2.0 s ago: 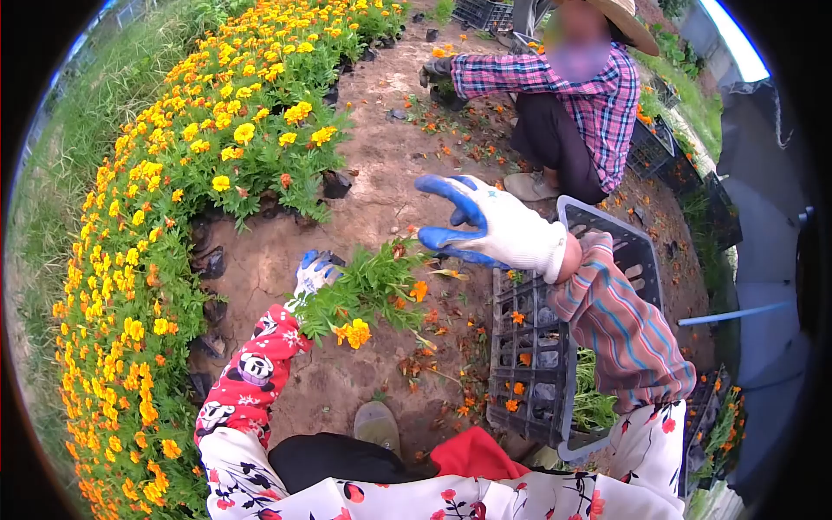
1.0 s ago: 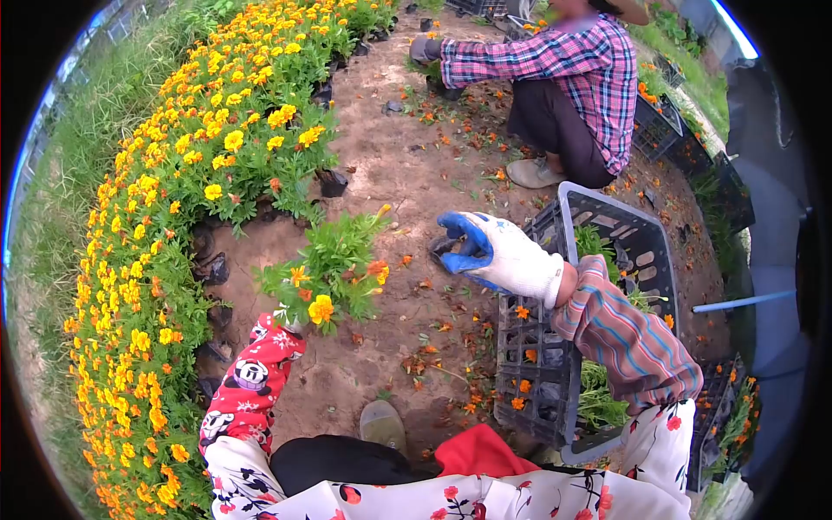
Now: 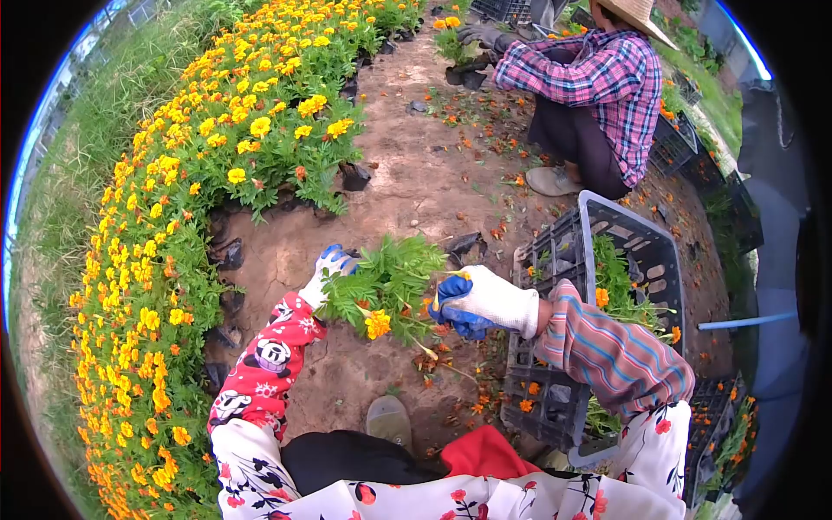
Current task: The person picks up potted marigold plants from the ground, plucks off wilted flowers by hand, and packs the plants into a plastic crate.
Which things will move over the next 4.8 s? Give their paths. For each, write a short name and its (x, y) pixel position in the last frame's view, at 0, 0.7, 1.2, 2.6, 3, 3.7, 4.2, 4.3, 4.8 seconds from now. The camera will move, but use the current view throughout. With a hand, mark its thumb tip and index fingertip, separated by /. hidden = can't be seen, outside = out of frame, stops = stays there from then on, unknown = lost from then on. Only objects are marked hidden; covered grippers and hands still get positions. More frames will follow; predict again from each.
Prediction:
marigold plant in black bag pot: (380, 283) (379, 266) (375, 267) (346, 241) (328, 214) (586, 180) (599, 293) (599, 300) (610, 286)
left hand: (360, 280)/(358, 260) (339, 244)/(369, 247) (348, 256)/(371, 252) (332, 267)/(336, 255) (394, 236)/(418, 242) (597, 305)/(598, 240) (495, 300)/(496, 286) (484, 302)/(484, 290) (402, 289)/(405, 288)
right hand: (439, 307)/(442, 318) (431, 279)/(441, 266) (410, 271)/(433, 261) (443, 312)/(433, 275) (404, 320)/(416, 241) (594, 260)/(575, 248) (619, 331)/(634, 316) (622, 351)/(630, 324) (634, 326)/(637, 281)

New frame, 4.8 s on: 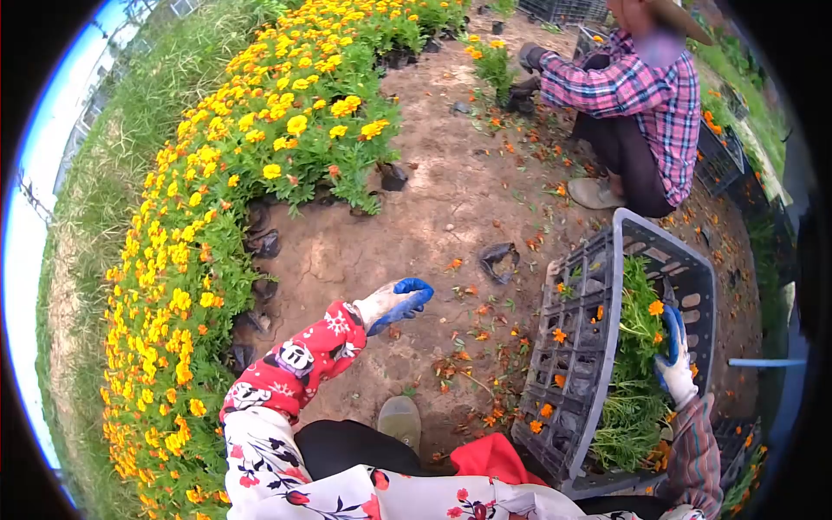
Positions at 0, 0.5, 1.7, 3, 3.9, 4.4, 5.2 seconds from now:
bunch of marigold plants in black bag pots: (348, 159) (348, 159) (389, 188) (418, 204) (362, 144) (424, 178) (405, 187)
left hand: (425, 294)/(429, 293) (360, 243)/(335, 228) (410, 239)/(413, 223) (409, 247)/(411, 241) (396, 165)/(388, 174) (422, 205)/(417, 202) (454, 230)/(469, 217)
right hand: (658, 358)/(667, 310) (633, 315)/(653, 271) (558, 297)/(554, 246) (443, 241)/(446, 203) (463, 283)/(462, 262) (437, 252)/(440, 228) (441, 271)/(488, 206)

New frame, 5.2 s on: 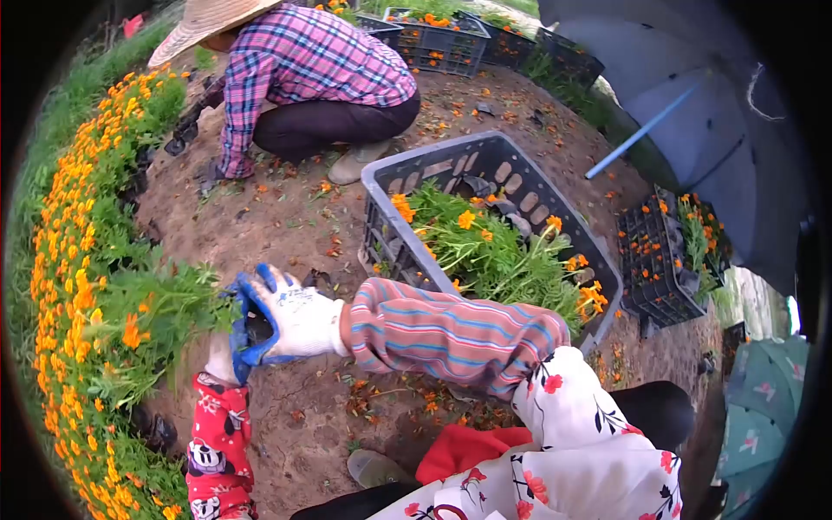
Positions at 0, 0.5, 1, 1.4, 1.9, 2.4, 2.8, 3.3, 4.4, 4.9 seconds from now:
bunch of marigold plants in black bag pots: (182, 318) (279, 231) (612, 203) (515, 257) (492, 248) stops
bushy potted marigolds with yellow blooms: hidden hidden hidden hidden (120, 339) (120, 339) (121, 351) (145, 317) (230, 332) (231, 321)
left hand: (247, 313)/(252, 289) (339, 317)/(336, 273) (356, 285)/(354, 266) (353, 345)/(349, 330) (308, 358)/(312, 354) (158, 359)/(153, 365) (163, 366)/(156, 365) (178, 339)/(177, 339) (265, 332)/(270, 321) (256, 328)/(260, 316)
right hand: (256, 361)/(249, 274) (319, 296)/(314, 287) (588, 250)/(582, 239) (533, 276)/(532, 270) (534, 276)/(527, 257) (501, 254)/(484, 223) (393, 310)/(360, 283) (393, 315)/(366, 294) (235, 330)/(238, 295) (246, 340)/(250, 311)

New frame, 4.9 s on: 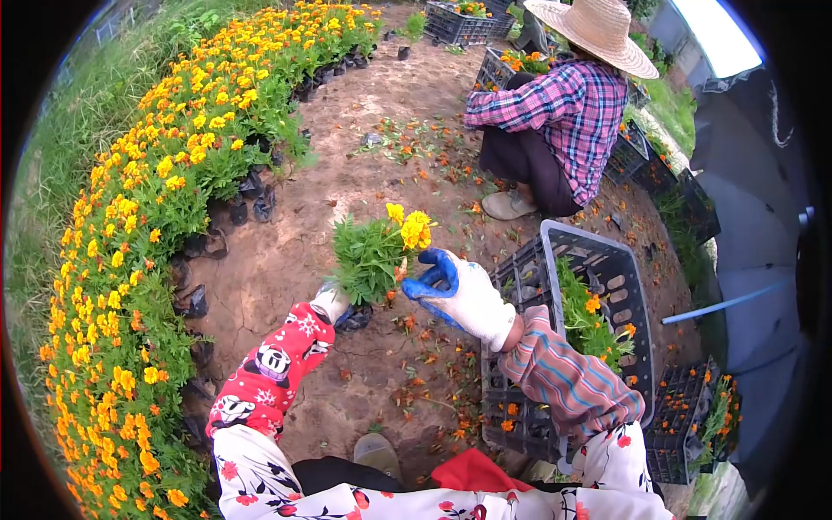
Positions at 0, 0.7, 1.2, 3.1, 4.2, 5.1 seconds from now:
bushy potted marigolds with yellow blooms: (370, 263) (374, 270) (362, 253) (472, 281) (702, 377) (694, 378)
left hand: (362, 282)/(369, 274) (346, 285)/(338, 265) (348, 271)/(351, 262) (410, 307)/(413, 284) (444, 346)/(444, 336) (595, 307)/(600, 300)
right hand: (410, 289)/(421, 268) (412, 285)/(410, 283) (430, 340)/(424, 347) (391, 301)/(384, 283) (672, 375)/(671, 361) (681, 373)/(678, 360)

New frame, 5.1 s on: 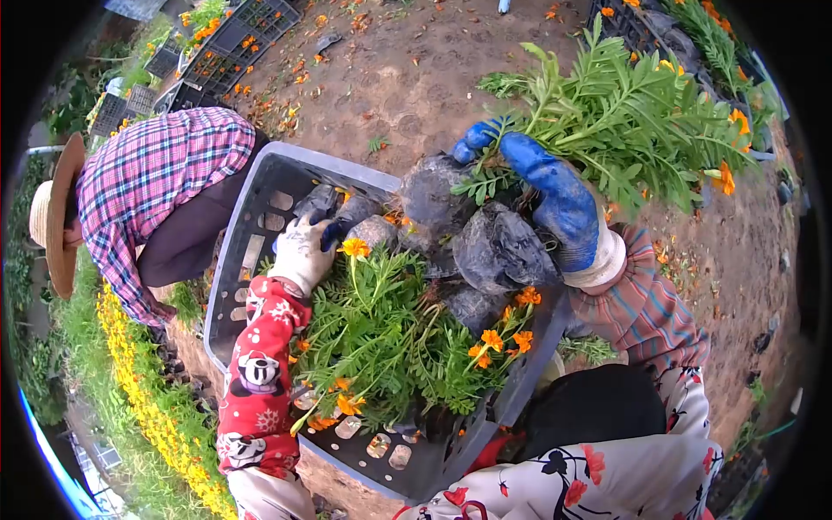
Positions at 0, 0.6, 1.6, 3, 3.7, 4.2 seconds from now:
bushy potted marigolds with yellow blooms: (559, 162) (568, 162) (483, 292) (394, 316) (397, 315) (389, 322)
marigold plant in muddy black bag pot: hidden hidden hidden (227, 259) (306, 242) (289, 272)
left hand: (334, 242)/(331, 219) (442, 307)/(447, 274) (468, 273)/(489, 248) (240, 324)/(203, 257) (324, 233)/(293, 197) (394, 388)/(379, 320)
right hand: (528, 160)/(480, 150) (526, 170)/(482, 151) (493, 346)/(452, 309) (490, 322)/(466, 302) (489, 315)/(463, 313) (485, 314)/(462, 308)

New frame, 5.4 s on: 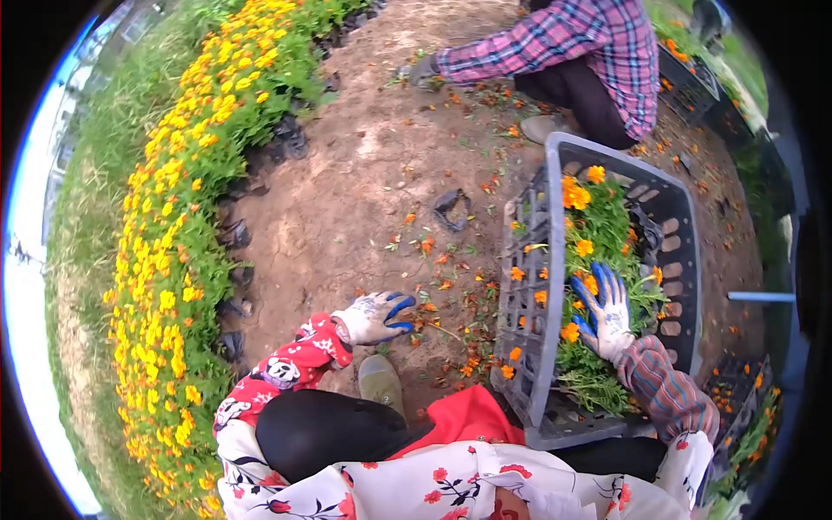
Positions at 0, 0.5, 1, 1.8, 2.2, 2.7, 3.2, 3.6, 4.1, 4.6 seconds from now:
potted marigold with many yellow-orange blooms: hidden (204, 355) (204, 355) (207, 310) (307, 263) (338, 262) (329, 255) (334, 249) (348, 241) (332, 266)
left hand: (406, 328)/(409, 300) (254, 304)/(236, 312) (223, 314)/(210, 331) (233, 348)/(224, 345) (331, 273)/(331, 258) (352, 288)/(356, 274) (344, 271)/(348, 258) (347, 270)/(345, 256) (357, 274)/(351, 255) (356, 289)/(353, 267)
right hand: (577, 319)/(578, 280) (583, 314)/(583, 282) (603, 306)/(610, 277) (586, 316)/(590, 279) (517, 225)/(504, 181) (343, 259)/(372, 255) (385, 250)/(387, 231) (372, 259)/(387, 250) (352, 252)/(349, 238) (355, 334)/(357, 321)

